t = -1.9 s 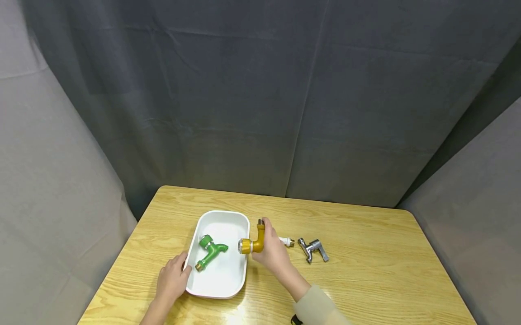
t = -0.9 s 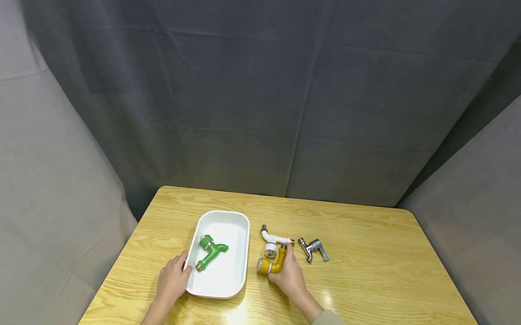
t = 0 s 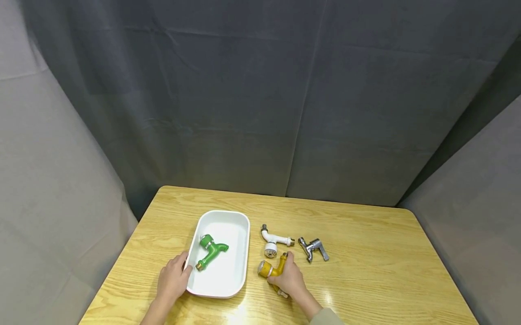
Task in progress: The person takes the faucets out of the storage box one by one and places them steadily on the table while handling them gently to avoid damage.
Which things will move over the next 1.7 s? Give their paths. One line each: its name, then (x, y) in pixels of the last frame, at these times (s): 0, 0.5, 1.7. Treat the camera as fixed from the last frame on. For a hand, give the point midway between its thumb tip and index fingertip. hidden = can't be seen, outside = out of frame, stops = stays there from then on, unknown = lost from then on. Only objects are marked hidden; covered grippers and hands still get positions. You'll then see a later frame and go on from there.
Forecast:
right hand: (286, 262) (286, 262) (270, 237)

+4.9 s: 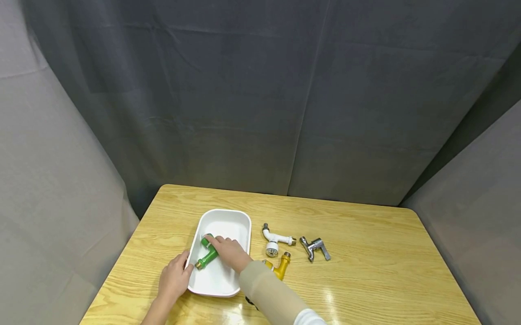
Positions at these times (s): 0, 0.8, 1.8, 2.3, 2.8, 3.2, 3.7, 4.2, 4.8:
green faucet: (212, 252) (215, 252) (216, 254) (216, 255) (218, 258) (219, 260) (220, 259) (220, 251) (230, 241)
right hand: (221, 241) (227, 242) (227, 243) (224, 245) (227, 248) (228, 252) (229, 251) (229, 243) (239, 234)

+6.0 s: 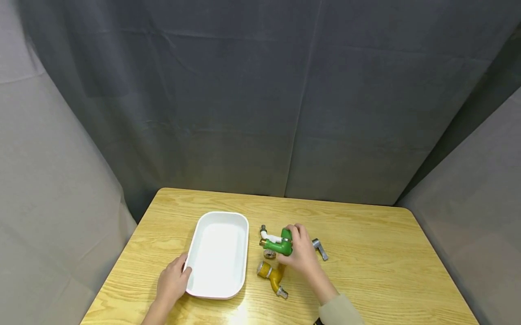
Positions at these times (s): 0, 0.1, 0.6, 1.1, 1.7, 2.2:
green faucet: (283, 246) (288, 249) (305, 260) (313, 269) (315, 275) (314, 276)
right hand: (290, 239) (294, 241) (311, 251) (319, 260) (321, 267) (320, 268)

